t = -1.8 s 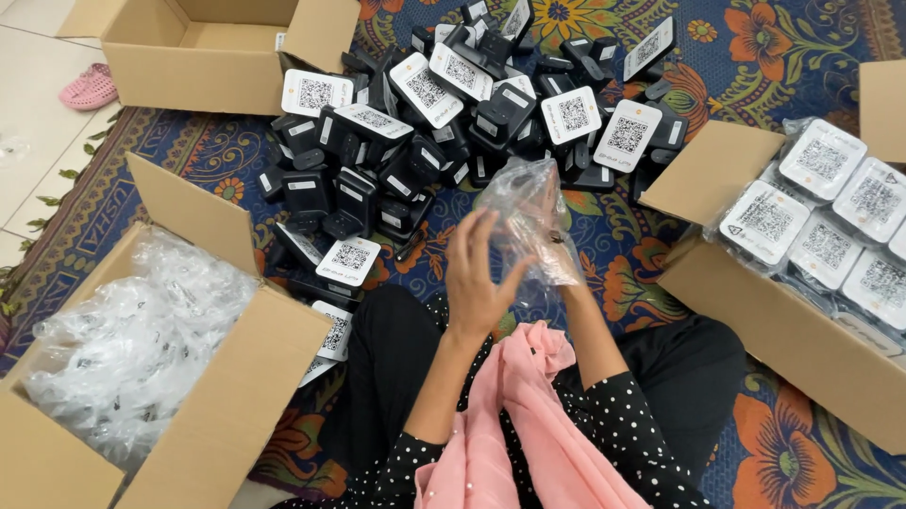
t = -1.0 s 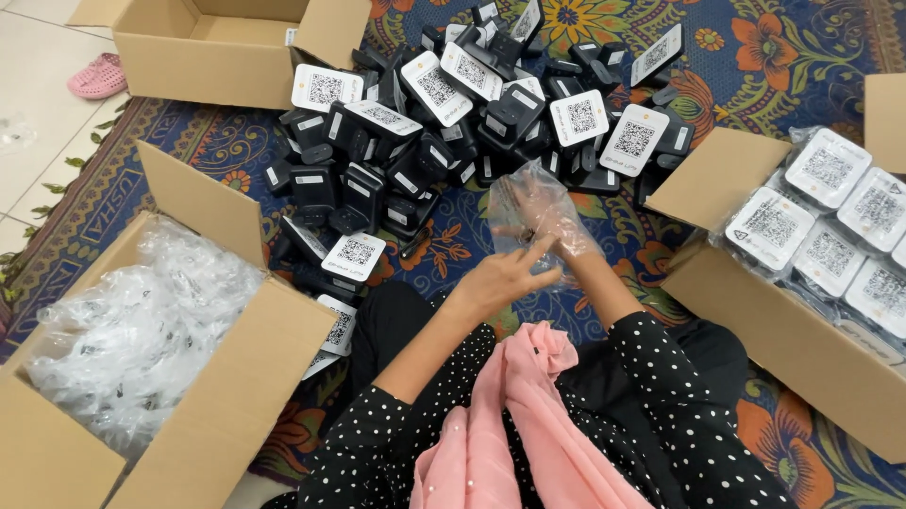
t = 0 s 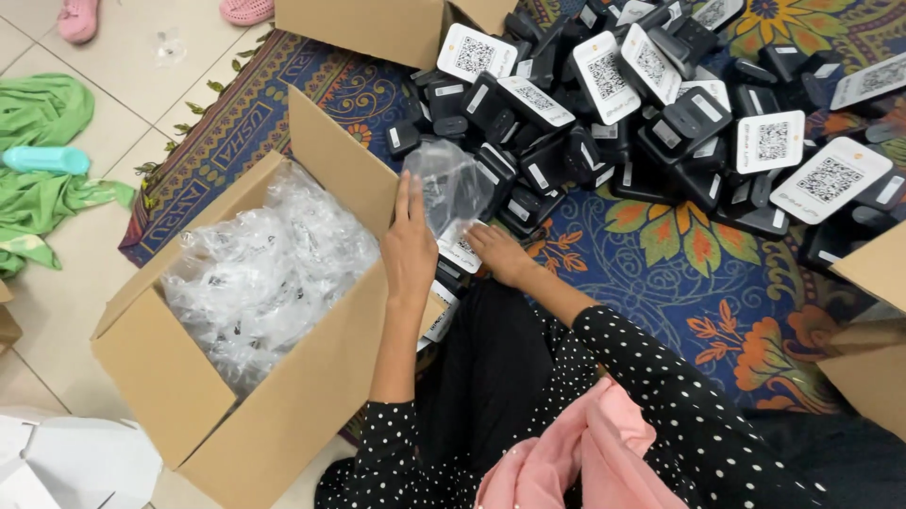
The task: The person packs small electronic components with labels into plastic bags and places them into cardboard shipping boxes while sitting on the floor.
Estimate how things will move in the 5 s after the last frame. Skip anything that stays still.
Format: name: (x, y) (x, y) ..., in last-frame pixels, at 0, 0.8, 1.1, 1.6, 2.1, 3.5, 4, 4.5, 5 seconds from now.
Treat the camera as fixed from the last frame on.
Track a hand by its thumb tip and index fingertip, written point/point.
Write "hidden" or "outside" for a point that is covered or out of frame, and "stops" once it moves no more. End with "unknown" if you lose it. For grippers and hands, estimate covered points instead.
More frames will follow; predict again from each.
black QR code stand with white face: (462, 246) (635, 288) (721, 308) (790, 347) (707, 330) (698, 306) (666, 322) (728, 320) (693, 305)
clear plastic bag: (450, 184) (511, 238) (617, 262) (698, 298) (691, 259) (732, 319) (701, 334) (735, 324) (710, 317)
left hand: (415, 228)/(414, 178) (530, 250)/(546, 207) (614, 257)/(653, 223) (691, 269)/(762, 256) (702, 307)/(773, 288) (700, 242)/(705, 241) (668, 233)/(664, 250) (690, 251)/(695, 237) (683, 268)/(648, 243)
right hand: (477, 261)/(460, 225) (671, 270)/(615, 268) (726, 339)/(727, 298) (798, 369)/(820, 313) (704, 332)/(726, 303) (759, 320)/(743, 306) (721, 355)/(724, 316) (780, 348)/(773, 309) (750, 335)/(746, 305)

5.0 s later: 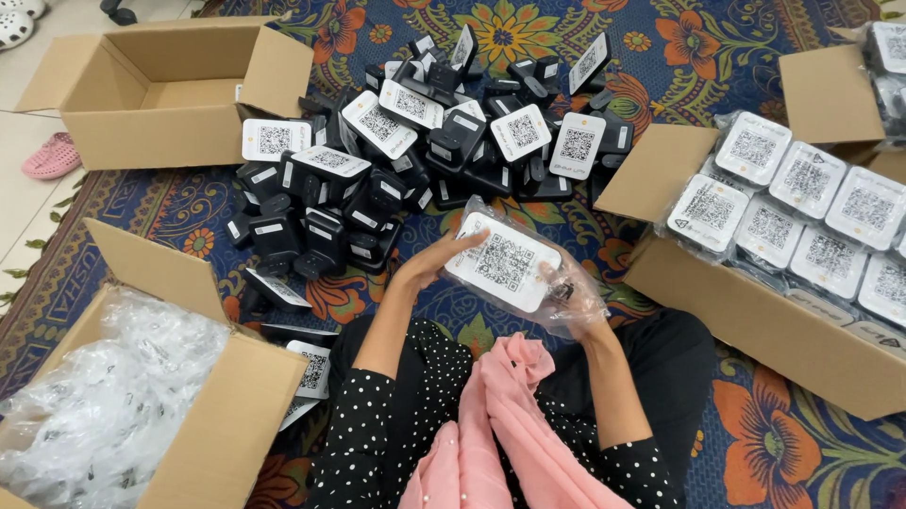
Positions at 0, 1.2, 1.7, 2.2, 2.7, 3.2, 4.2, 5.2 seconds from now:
black QR code stand with white face: (503, 262) (496, 296) (488, 278) (480, 282) (488, 289) (468, 271) (801, 271) (823, 254)
clear plastic bag: (521, 266) (493, 279) (487, 267) (477, 274) (487, 285) (470, 275) (799, 275) (821, 256)
left hand: (483, 236)/(469, 229) (472, 251)/(473, 252) (470, 246)/(464, 241) (464, 261)/(462, 236) (481, 280)/(487, 251) (454, 269)/(443, 266) (769, 221)/(753, 223) (787, 251)/(792, 235)
right hand: (540, 266)/(536, 246) (496, 254)/(489, 254) (494, 247)/(495, 241) (475, 277)/(464, 240) (481, 282)/(478, 244) (499, 301)/(505, 300) (785, 327)/(858, 255) (768, 286)/(819, 247)

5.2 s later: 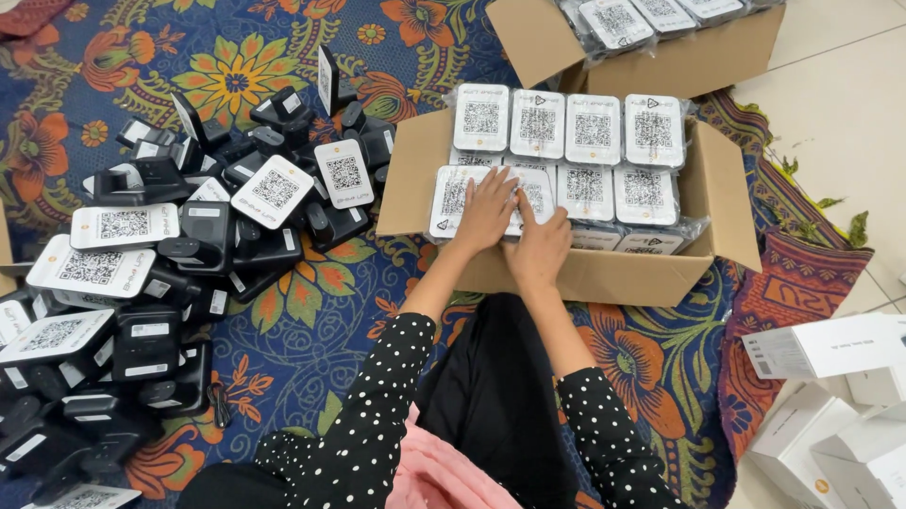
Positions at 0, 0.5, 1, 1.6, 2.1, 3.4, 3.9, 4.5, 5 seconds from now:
black QR code stand with white face: (528, 197) (525, 202) (534, 180) hidden hidden hidden (465, 252) stops
clear plastic bag: (528, 199) (525, 205) (535, 183) hidden hidden hidden (465, 257) stops
clear plastic bag: hidden hidden hidden hidden hidden (139, 374) (271, 345) (225, 355) (237, 377)
left hand: (514, 200)/(515, 180) (513, 206)/(515, 181) (500, 235)/(503, 200) outside outside (119, 449)/(105, 439) (227, 377)/(187, 364) (134, 379)/(152, 364) (163, 362)/(179, 351)
right hand: (507, 241)/(523, 191) (494, 247)/(521, 195) (510, 230)/(531, 180) outside/(21, 506) outside (209, 359)/(205, 358) (316, 306)/(299, 309) (264, 306)/(260, 316) (252, 313)/(246, 299)

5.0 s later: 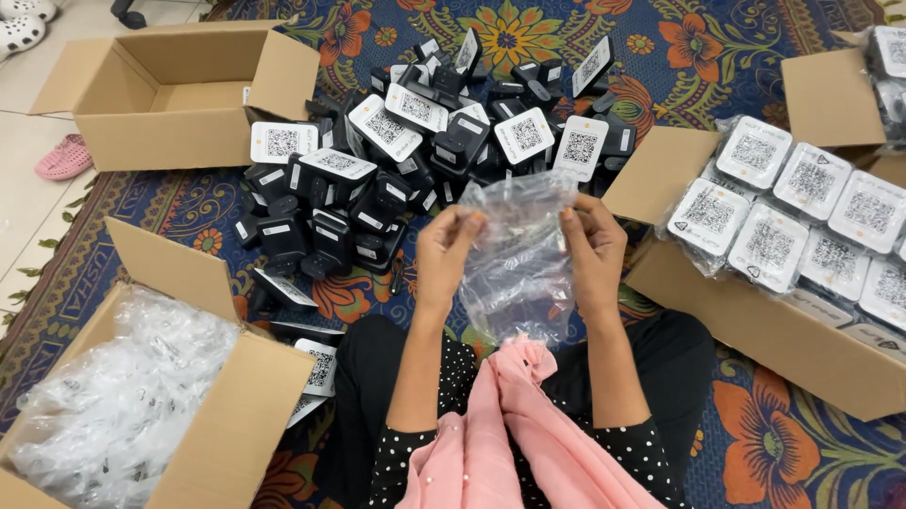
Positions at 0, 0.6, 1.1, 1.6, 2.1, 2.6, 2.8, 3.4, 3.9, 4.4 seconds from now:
clear plastic bag: (520, 257) (479, 217) (491, 227) (511, 248) (524, 260) (511, 239) (510, 239) (499, 216) (275, 283) (251, 319)
left hand: (477, 218)/(485, 216) (391, 215)/(394, 209) (411, 226)/(413, 219) (455, 225)/(438, 212) (502, 209)/(482, 205) (450, 176)/(436, 173) (444, 183)/(425, 174) (531, 268)/(547, 239) (294, 278)/(298, 244) (245, 337)/(250, 310)
right hand: (565, 212)/(560, 200) (589, 238)/(572, 256) (573, 248)/(559, 236) (554, 248)/(524, 222) (545, 271)/(522, 225) (592, 254)/(568, 208) (601, 248)/(578, 205) (567, 225)/(542, 211) (411, 253)/(402, 257) (322, 351)/(293, 340)

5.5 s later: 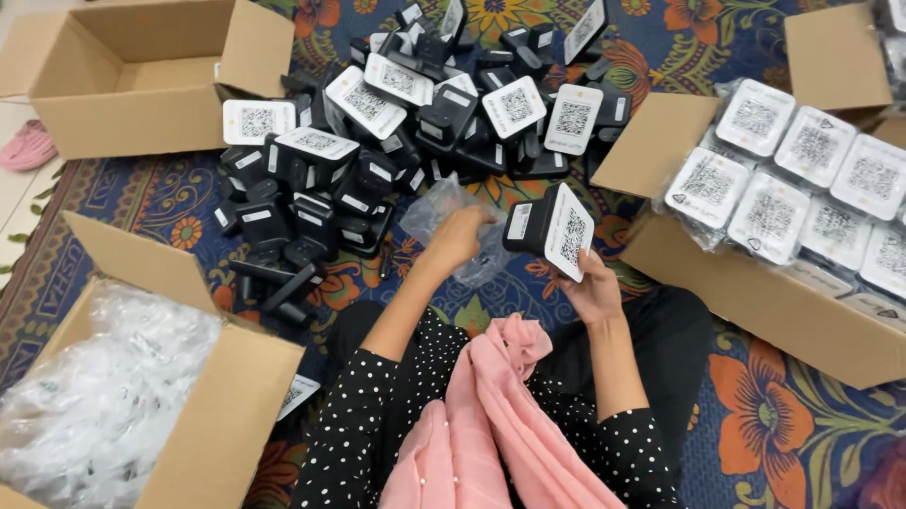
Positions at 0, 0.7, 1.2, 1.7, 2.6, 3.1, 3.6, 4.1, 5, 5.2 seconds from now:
black QR code stand with white face: (562, 230) (517, 239) (490, 229) (471, 237) (478, 269) (478, 269) (478, 273) (480, 275) (603, 263) (724, 283)
clear plastic bag: (453, 229) (439, 182) (462, 209) (492, 238) (478, 243) (478, 243) (480, 251) (483, 259) (598, 271) (714, 291)
left hand: (471, 235)/(490, 218) (494, 201)/(522, 188) (515, 279)/(527, 260) (510, 278)/(526, 251) (421, 220)/(426, 204) (462, 237)/(457, 216) (474, 231)/(478, 238) (484, 242)/(474, 220) (585, 222)/(576, 226) (704, 230)/(689, 240)
right hand: (581, 250)/(565, 239) (518, 258)/(517, 240) (515, 255)/(515, 239) (487, 250)/(489, 232) (523, 210)/(522, 204) (490, 251)/(507, 211) (482, 235)/(491, 216) (481, 233)/(480, 234) (611, 260)/(620, 223) (742, 275)/(744, 239)

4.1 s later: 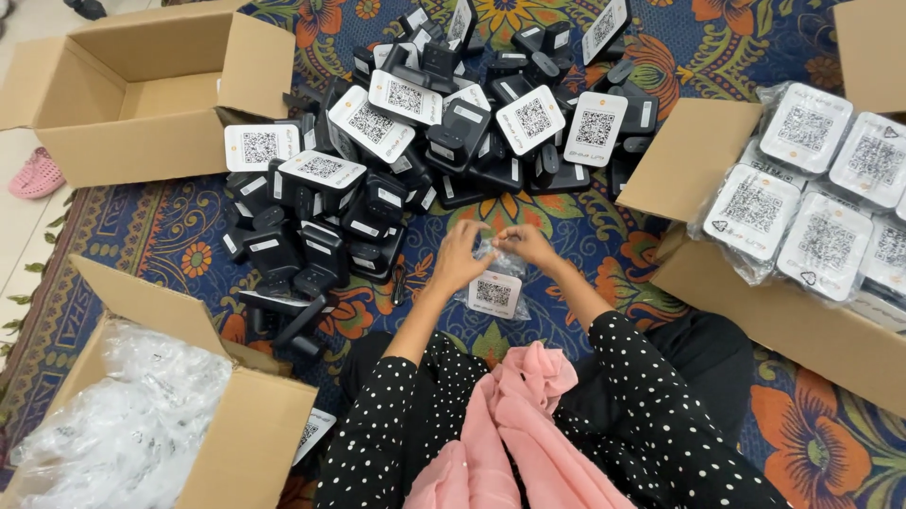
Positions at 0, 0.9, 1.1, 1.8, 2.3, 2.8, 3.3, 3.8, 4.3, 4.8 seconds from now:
black QR code stand with white face: (494, 294) (628, 287) (764, 312) (896, 252) outside outside hidden hidden hidden hidden
clear plastic bag: (497, 277) (622, 295) (753, 319) (891, 256) (903, 264) outside hidden hidden hidden hidden
black QR code stand with white face: (313, 433) (313, 433) hidden hidden hidden hidden hidden (312, 432) (339, 359) (363, 294)
cardboard box of plastic bags: (127, 424) (127, 424) (127, 424) (127, 424) (127, 424) (127, 424) (127, 424) (129, 471) (121, 484) (178, 432)
left hand: (498, 256)/(486, 233) (607, 237)/(596, 239) (739, 248)/(722, 257) (867, 280)/(876, 244) (850, 305)/(874, 259) (755, 277)/(783, 240) (392, 290)/(378, 261) (326, 340)/(326, 339) (319, 341)/(329, 334) (388, 259)/(385, 261)
right hand: (494, 244)/(493, 244) (637, 284)/(646, 242) (785, 304)/(786, 261) outside outside (823, 250)/(840, 222) (420, 292)/(409, 270) (341, 442)/(308, 391) (326, 404)/(308, 390) (422, 276)/(413, 270)

